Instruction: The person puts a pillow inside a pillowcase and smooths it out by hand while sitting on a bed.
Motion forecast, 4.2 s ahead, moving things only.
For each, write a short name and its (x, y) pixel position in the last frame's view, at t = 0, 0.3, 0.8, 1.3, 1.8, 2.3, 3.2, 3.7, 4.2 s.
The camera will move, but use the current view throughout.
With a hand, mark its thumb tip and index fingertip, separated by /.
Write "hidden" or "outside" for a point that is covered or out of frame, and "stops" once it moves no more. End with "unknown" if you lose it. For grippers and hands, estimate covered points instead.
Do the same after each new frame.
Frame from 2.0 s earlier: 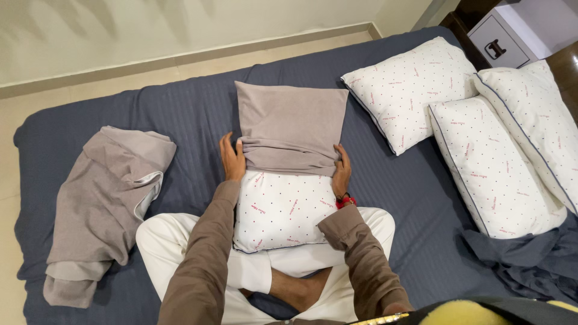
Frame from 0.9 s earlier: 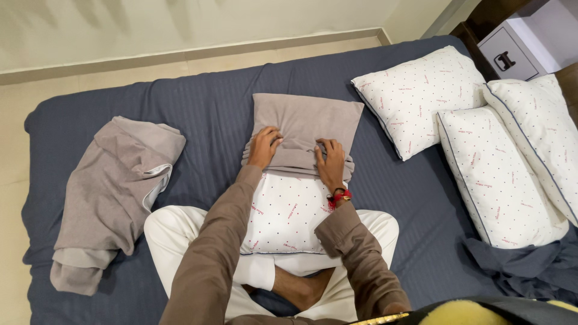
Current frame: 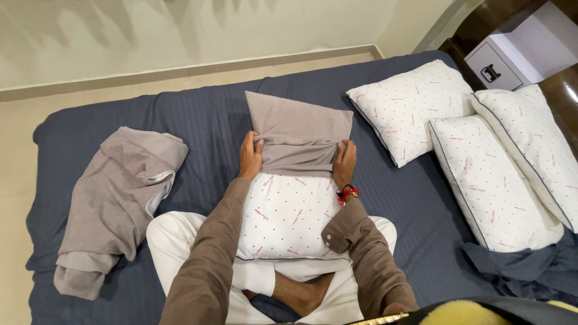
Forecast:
taupe pillowcase: (298, 135) (291, 138) (290, 146) (299, 118) (288, 128) (286, 130) (289, 130) (289, 129) (285, 134)
left hand: (262, 140)/(259, 138) (253, 156)/(248, 158) (259, 145)/(251, 162) (267, 135)/(252, 122) (255, 147)/(247, 138) (299, 163)/(291, 147) (268, 155)/(266, 151) (242, 151)/(241, 142) (248, 149)/(242, 146)
right hand: (340, 142)/(341, 145) (328, 157)/(329, 159) (326, 149)/(335, 166) (334, 134)/(342, 130) (331, 152)/(333, 150) (304, 173)/(308, 152) (316, 153)/(316, 158) (329, 160)/(326, 154) (326, 159)/(324, 159)

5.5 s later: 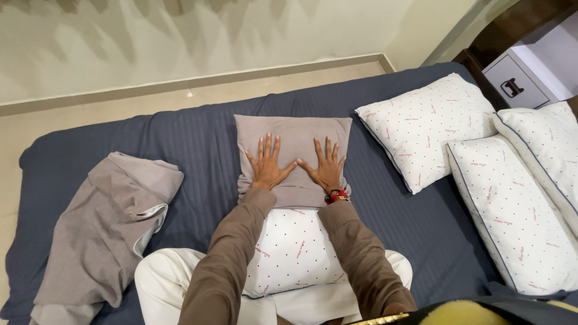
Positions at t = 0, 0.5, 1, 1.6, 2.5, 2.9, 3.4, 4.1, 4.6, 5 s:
taupe pillowcase: (294, 158) (293, 158) (292, 158) (294, 162) (300, 169) stops
white dotted pillow: (292, 246) (292, 243) (292, 246) (297, 247) (307, 250) (306, 251) stops
left hand: (299, 163)/(278, 136) (298, 165)/(276, 136) (298, 166)/(276, 138) (267, 181)/(265, 169) (300, 211)/(301, 211) (295, 215)/(300, 213) (306, 221)/(303, 215) (311, 226)/(309, 220) (308, 227)/(307, 221) (293, 225)/(291, 216)
right hand: (297, 163)/(315, 140) (297, 162)/(315, 139) (299, 164)/(316, 141) (333, 181)/(331, 169) (339, 216)/(343, 203) (324, 210)/(326, 203) (325, 215)/(329, 205) (342, 212)/(349, 204) (345, 212)/(348, 197) (346, 219)/(347, 199)

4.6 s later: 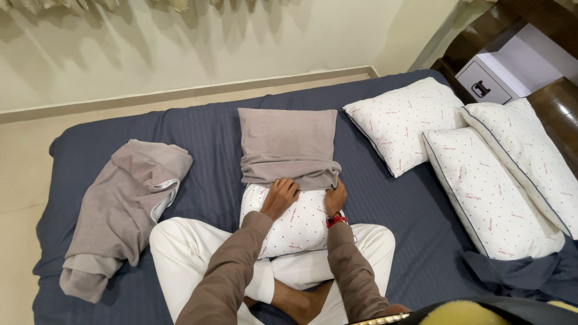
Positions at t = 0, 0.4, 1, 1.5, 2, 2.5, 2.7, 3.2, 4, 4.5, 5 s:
white dotted pillow: (296, 219) (293, 219) (289, 219) (287, 217) (287, 217) (282, 214) (280, 216) (285, 217) (295, 219) stops
left hand: (298, 193)/(296, 187) (284, 191)/(282, 182) (279, 189)/(279, 181) (272, 186)/(270, 180) (270, 186)/(270, 177) (244, 187)/(246, 179) (246, 186)/(245, 173) (250, 189)/(249, 180) (252, 192)/(248, 187) (274, 189)/(271, 183) (295, 194)/(291, 191)
right hand: (332, 186)/(335, 174) (333, 193)/(334, 175) (294, 193)/(294, 183) (296, 192)/(298, 182) (297, 190)/(298, 185) (298, 190)/(296, 184) (280, 193)/(278, 185) (258, 201)/(256, 190) (259, 206)/(257, 196) (304, 190)/(304, 182) (317, 185)/(310, 175)

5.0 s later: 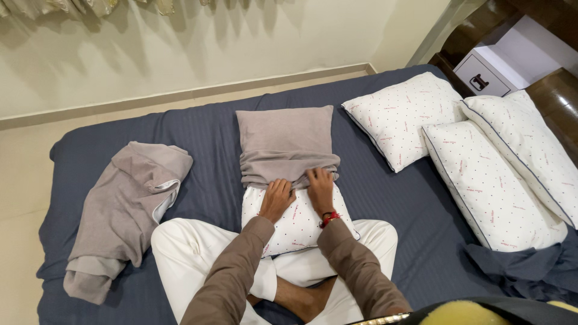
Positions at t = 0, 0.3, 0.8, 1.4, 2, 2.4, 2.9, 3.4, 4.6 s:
left hand: (293, 191)/(289, 188) (292, 194)/(290, 187) (292, 193)/(290, 187) (281, 194)/(275, 186) (280, 191)/(275, 187) (280, 190)/(274, 187) (271, 186)/(261, 185) (252, 188)/(248, 171) (254, 196)/(252, 186)
right hand: (314, 182)/(308, 171) (331, 187)/(335, 176) (333, 190)/(334, 174) (318, 192)/(311, 183) (311, 191)/(313, 187) (314, 187)/(316, 183) (321, 181)/(322, 183) (331, 194)/(330, 179) (321, 198)/(320, 188)

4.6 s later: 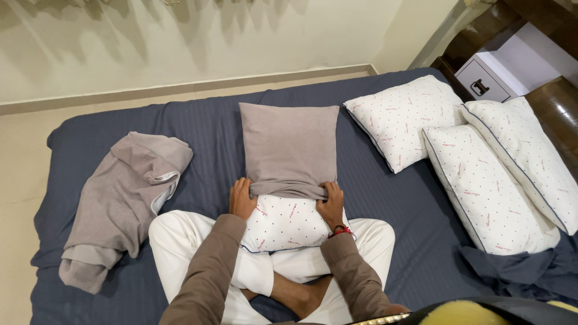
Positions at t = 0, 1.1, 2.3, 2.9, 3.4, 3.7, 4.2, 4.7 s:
taupe pillowcase: (290, 150) (290, 149) (300, 125) (298, 130) stops
white dotted pillow: (287, 222) (284, 220) (291, 195) stops
left hand: (255, 194)/(253, 184) (249, 182)/(241, 154) (260, 164)/(252, 151) (283, 178)/(288, 167) (292, 175)/(294, 172) (290, 170)/(288, 168) (284, 177)/(288, 167) (276, 165)/(284, 156)
right hand: (322, 199)/(321, 188) (328, 181)/(335, 171) (336, 161)/(334, 160) (316, 188)/(321, 175) (304, 198)/(305, 179) (302, 193)/(307, 177) (296, 179)/(297, 173) (294, 173)/(295, 169)

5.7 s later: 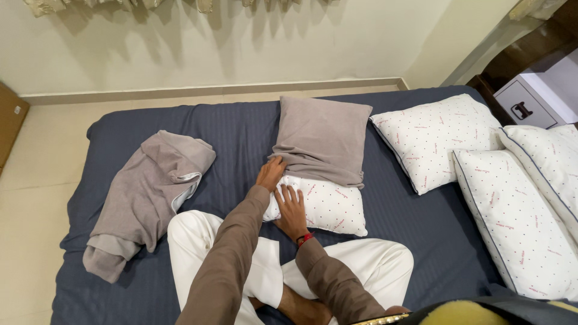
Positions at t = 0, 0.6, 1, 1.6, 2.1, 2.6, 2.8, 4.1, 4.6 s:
white dotted pillow: (318, 205) (319, 203) (319, 203) (314, 205) (314, 206) (317, 209) (318, 209) (303, 202) (306, 200)
left hand: (281, 169)/(285, 165) (271, 175)/(274, 170) (273, 184)/(275, 179) (306, 185)/(303, 174) (309, 190)/(305, 188) (311, 192)/(308, 189) (312, 193)/(310, 187) (340, 218)/(344, 214) (342, 214)/(344, 211)
right hand: (272, 219)/(276, 188) (275, 207)/(285, 175) (273, 205)/(286, 180) (327, 187)/(330, 176) (356, 184)/(367, 170) (355, 186)/(356, 175) (358, 187)/(357, 177) (354, 197)/(358, 187) (349, 198)/(355, 187)

